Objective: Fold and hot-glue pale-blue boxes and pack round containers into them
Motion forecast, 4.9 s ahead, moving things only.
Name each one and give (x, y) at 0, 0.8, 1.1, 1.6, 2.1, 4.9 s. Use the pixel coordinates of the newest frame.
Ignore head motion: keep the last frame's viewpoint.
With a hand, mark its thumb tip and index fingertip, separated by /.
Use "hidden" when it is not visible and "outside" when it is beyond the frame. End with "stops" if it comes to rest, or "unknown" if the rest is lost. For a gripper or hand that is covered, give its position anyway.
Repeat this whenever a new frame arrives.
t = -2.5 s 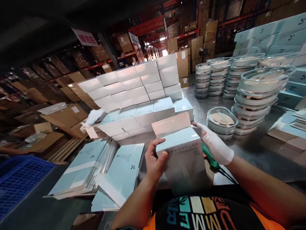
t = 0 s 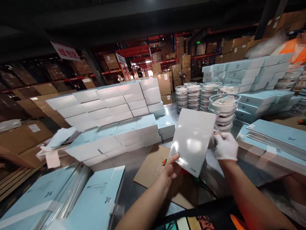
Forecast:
pale-blue box: (192, 141) (165, 156) (164, 173) (164, 167) (164, 172) (156, 174)
round clear-lidded container: (212, 138) (202, 146) (172, 170) (160, 169) hidden hidden
left hand: (180, 155)/(184, 152) (157, 178)/(145, 164) (166, 194)/(155, 173) (158, 190)/(148, 165) (158, 188)/(155, 171) (147, 173)/(145, 164)
right hand: (212, 132)/(215, 137) (216, 139)/(224, 134) (179, 157)/(179, 157) (175, 178)/(177, 152) (176, 163)/(177, 150) (185, 152)/(189, 159)

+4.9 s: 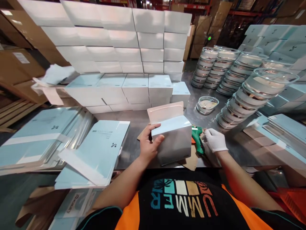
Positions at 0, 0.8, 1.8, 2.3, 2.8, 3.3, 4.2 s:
pale-blue box: (172, 137) (173, 135) hidden hidden (182, 85) stops
long translucent glue stick: hidden hidden hidden hidden hidden (45, 111) (82, 120)
left hand: (163, 134)/(159, 126) (168, 140)/(163, 130) (92, 137)/(84, 138) (80, 136)/(77, 138) (82, 134)/(80, 134) (42, 128)/(38, 128) (85, 131)/(76, 130)
right hand: (200, 126)/(200, 133) (185, 140)/(183, 130) unknown

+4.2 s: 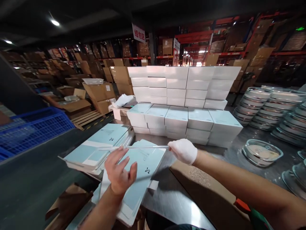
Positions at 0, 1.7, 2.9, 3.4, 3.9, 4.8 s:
green hot-glue gun: (256, 216) (258, 209) (269, 220) (244, 195) (246, 177) (243, 182)
long translucent glue stick: (136, 148) hidden (297, 218) outside stops
brown cardboard mat: (206, 188) (206, 188) (206, 188) (212, 195) (210, 189) (218, 186)
pale-blue box: (136, 174) (136, 174) (136, 174) (136, 174) (136, 174) (149, 168)
left hand: (135, 159)/(132, 157) (247, 202)/(242, 186) (261, 210)/(251, 193) outside/(233, 220) outside/(234, 215) unknown

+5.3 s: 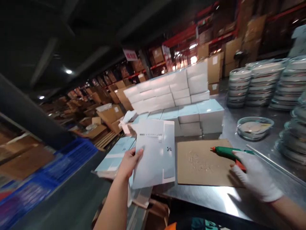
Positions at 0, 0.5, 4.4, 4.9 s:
green hot-glue gun: (232, 155) (253, 165) (237, 159) (258, 138)
pale-blue box: (154, 153) (200, 163) (185, 153) (199, 159)
left hand: (146, 145)/(145, 152) (205, 180)/(198, 149) (174, 156)/(166, 145) (182, 149)/(178, 140)
right hand: (230, 163)/(228, 156) (225, 175)/(208, 147) (231, 152)/(233, 145) (257, 160)/(265, 147)

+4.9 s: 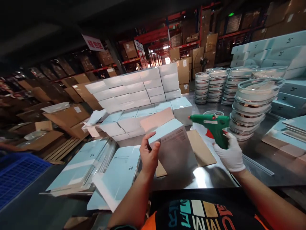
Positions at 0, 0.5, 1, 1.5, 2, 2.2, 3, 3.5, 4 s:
green hot-glue gun: (213, 125) (201, 146) (205, 132) (215, 128) (207, 142) stops
pale-blue box: (171, 147) (178, 137) (174, 138) (178, 144) (183, 153) (187, 153) (180, 151) (146, 109) (170, 135)
left hand: (157, 141)/(154, 134) (178, 144)/(169, 135) (177, 144)/(169, 136) (172, 144)/(165, 137) (168, 142)/(166, 135) (178, 152)/(175, 141) (177, 161)/(179, 147) (146, 136)/(116, 120) (162, 154)/(152, 142)
right hand: (213, 141)/(217, 131) (192, 152)/(196, 155) (198, 139)/(201, 142) (202, 133)/(205, 136) (205, 130)/(202, 132) (194, 133)/(188, 125) (188, 160)/(184, 140) (204, 123)/(206, 121) (230, 109)/(226, 107)

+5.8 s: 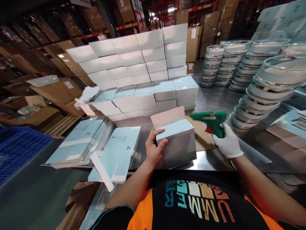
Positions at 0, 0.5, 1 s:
green hot-glue gun: (211, 120) (196, 142) (213, 127)
left hand: (167, 139)/(164, 131) (179, 141)/(173, 132) (176, 140)/(169, 131)
right hand: (211, 133)/(214, 123) (194, 148)/(196, 150) (204, 135)/(205, 135)

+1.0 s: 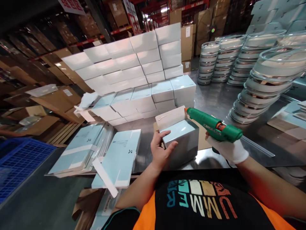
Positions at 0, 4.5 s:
green hot-glue gun: (213, 125) (207, 132)
pale-blue box: (178, 137) (107, 97)
pale-blue box: (120, 157) (123, 134)
left hand: (177, 141)/(169, 132) (110, 127)/(107, 129)
right hand: (205, 134)/(206, 133) (181, 150)/(178, 149)

